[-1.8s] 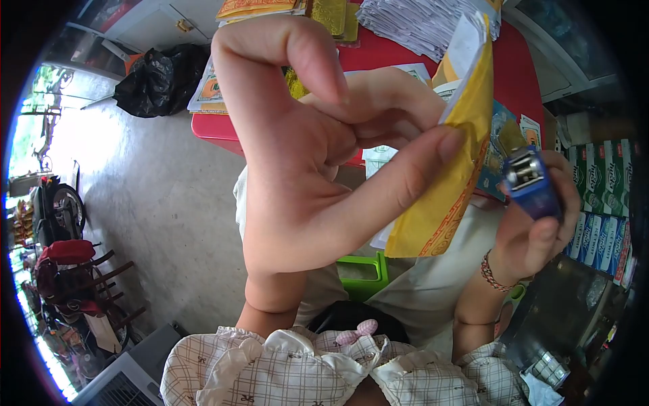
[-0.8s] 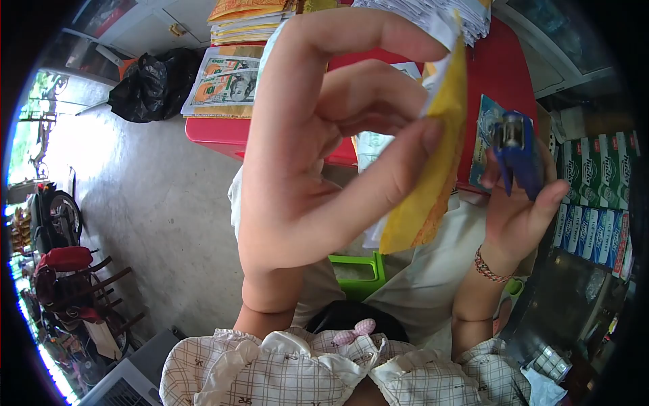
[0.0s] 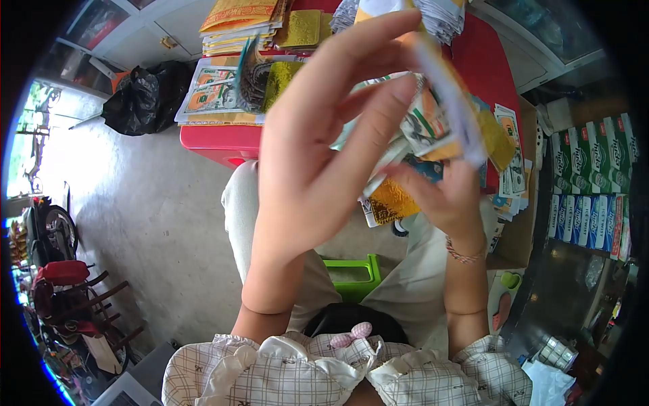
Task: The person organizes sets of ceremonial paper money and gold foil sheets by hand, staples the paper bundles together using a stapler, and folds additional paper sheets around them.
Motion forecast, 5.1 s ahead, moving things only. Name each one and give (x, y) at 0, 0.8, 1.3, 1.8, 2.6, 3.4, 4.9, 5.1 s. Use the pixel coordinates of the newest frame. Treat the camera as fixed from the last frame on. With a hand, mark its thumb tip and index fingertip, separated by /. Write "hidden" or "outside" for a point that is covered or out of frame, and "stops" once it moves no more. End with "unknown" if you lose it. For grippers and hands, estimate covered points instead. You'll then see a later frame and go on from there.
bundle of ceremonial paper money with yellow backing: (431, 112) (422, 114) (399, 121) (407, 97) (430, 142) (421, 144) (394, 91) (398, 101)
left hand: (378, 67)/(372, 20) (342, 66)/(368, 65) (378, 93)/(376, 81) (386, 144)/(357, 45) (408, 170)/(423, 82) (399, 146)/(417, 91) (380, 106)/(380, 76) (394, 127)/(386, 89)
right hand: (386, 169)/(431, 83) (470, 115)/(453, 90) (472, 126)/(475, 85) (461, 157)/(459, 115) (469, 136)/(436, 88) (460, 135)/(429, 88) (421, 109)/(402, 103) (433, 117)/(409, 107)

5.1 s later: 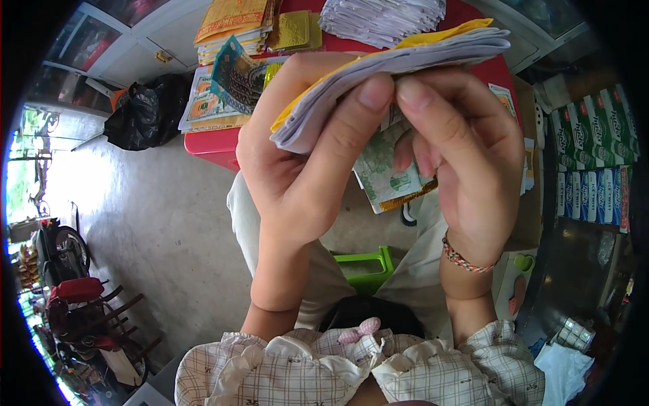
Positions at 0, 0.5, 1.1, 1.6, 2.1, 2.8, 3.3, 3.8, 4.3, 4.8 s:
bundle of ceremonial paper money with yellow backing: (383, 76) (392, 104) (369, 81) (403, 160) (406, 167) (405, 171) (399, 168) (401, 171) (400, 169) (400, 162)
left hand: (381, 97)/(372, 68) (402, 100)/(400, 65) (367, 85)/(368, 58) (375, 84)/(379, 69) (391, 106)/(391, 86) (398, 116)/(405, 84) (397, 108)/(398, 90) (404, 119)/(403, 105) (406, 125)/(403, 101) (368, 100)/(352, 69)
right hand: (416, 86)/(396, 83) (443, 95)/(430, 104) (412, 82)/(398, 79) (452, 102)/(448, 64) (460, 109)/(451, 73) (471, 123)/(443, 77) (457, 112)/(434, 69) (429, 138)/(465, 53) (433, 150)/(459, 58) (427, 109)/(448, 38)

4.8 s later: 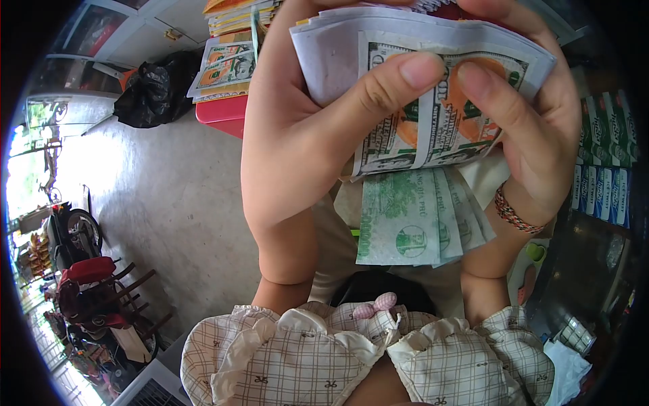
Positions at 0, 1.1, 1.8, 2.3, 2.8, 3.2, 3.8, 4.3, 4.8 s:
bundle of ceremonial paper money with yellow backing: (426, 117) (516, 131) (519, 112) (540, 113) (551, 123) (553, 118) (551, 122) (539, 120) (549, 128)
left hand: (391, 47)/(372, 20) (484, 44)/(507, 47) (468, 42)/(485, 42) (513, 50)/(533, 52) (525, 53)/(548, 58) (539, 62)/(547, 56) (523, 51)/(549, 58) (510, 69)/(533, 64) (518, 77)/(545, 79)
right hand: (454, 61)/outside (531, 85)/(541, 49) (497, 46)/(512, 19) (535, 51)/(545, 26) (562, 63)/(569, 39) (567, 65)/(573, 42) (572, 61)/(575, 39) (572, 66)/(574, 45) (583, 90)/(579, 47)

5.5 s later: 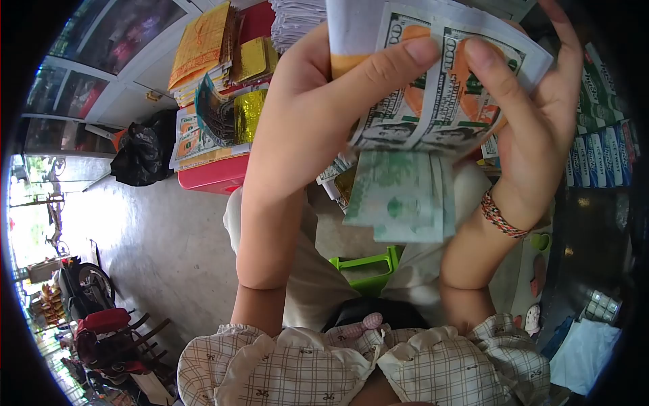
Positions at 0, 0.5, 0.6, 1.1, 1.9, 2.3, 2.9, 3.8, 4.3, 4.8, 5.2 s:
bundle of ceremonial paper money with yellow backing: (431, 96) (406, 87) (411, 83) (409, 63) (408, 91) (409, 94) (414, 93) (410, 66) (385, 53) (438, 2) (399, 74)
left hand: (437, 68)/(428, 50) (403, 50)/(392, 42) (400, 55)/(393, 42) (399, 74)/(415, 43) (385, 47)/(398, 16) (380, 44)/(396, 10) (386, 48)/(410, 14) (386, 47)/(412, 16) (389, 45)/(419, 18) (395, 51)/(433, 27) (376, 28)/outside
right hand: (484, 36)/outside (437, 37)/(442, 20) (436, 41)/(441, 22) (432, 59)/(440, 44) (437, 57)/(441, 30) (444, 59)/(450, 32) (437, 63)/(447, 42) (458, 49)/(462, 32) (450, 39)/(452, 25) (457, 37)/(441, 13) (415, 38)/(426, 16)

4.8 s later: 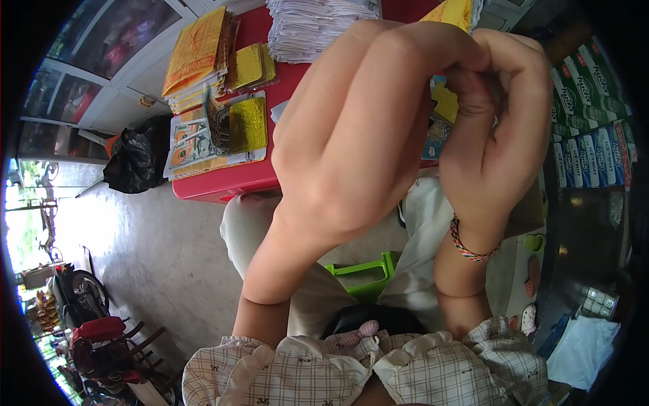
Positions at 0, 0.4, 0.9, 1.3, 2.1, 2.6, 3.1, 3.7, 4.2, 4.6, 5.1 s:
bundle of ceremonial paper money with yellow backing: (449, 18) (409, 91) (410, 88) (406, 95) (404, 98) (399, 105) (391, 102) (392, 103) (409, 109) (409, 103) (403, 75)
left hand: (404, 66)/(447, 46) (388, 43)/(411, 6) (397, 63)/(410, 15) (393, 62)/(395, 8) (387, 63)/outside (367, 71)/outside (362, 64)/outside (360, 81)/(320, 5) (382, 95)/(342, 15) (370, 120)/(335, 30) (362, 143)/(332, 47)
right hand: (463, 52)/(451, 28) (424, 54)/(437, 31) (439, 63)/(438, 51) (424, 66)/(426, 60) (423, 56)/(405, 52) (414, 60)/(404, 53) (418, 63)/(407, 57) (408, 69)/(401, 63) (423, 78)/(425, 66) (434, 74)/(435, 52) (446, 117)/(449, 76)

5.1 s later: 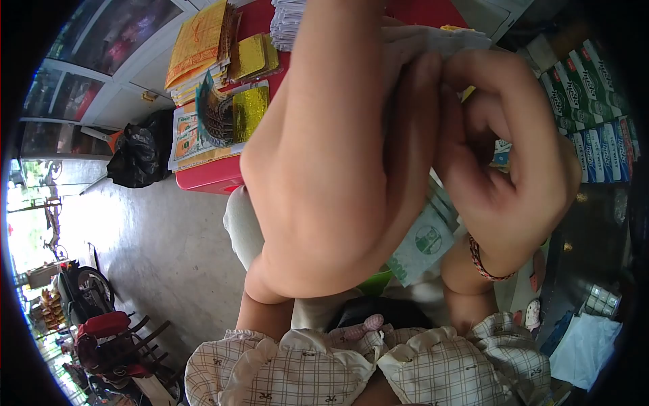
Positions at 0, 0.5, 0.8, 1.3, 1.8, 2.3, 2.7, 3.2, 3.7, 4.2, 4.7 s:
bundle of ceremonial paper money with yellow backing: (411, 51) (410, 85) (357, 99) (328, 95) (341, 82) (353, 83) (350, 81) (346, 77) (345, 75) (350, 62) (352, 58)
left hand: (371, 115)/(337, 23) (326, 142)/(309, 44) (234, 152)/(244, 54) (203, 19)/outside (265, 5)/outside (286, 7)/outside outside outside outside outside (332, 18)/(308, 3)
right hand: (454, 97)/(457, 53) (466, 76)/(483, 55) (547, 84)/(532, 57) (630, 218)/(631, 195) (419, 75)/(424, 38) (414, 73)/(421, 59) (421, 53)/(422, 41) (403, 51)/(406, 41) (408, 41)/(409, 28) (420, 22)/(422, 9) (416, 29)/(424, 13)

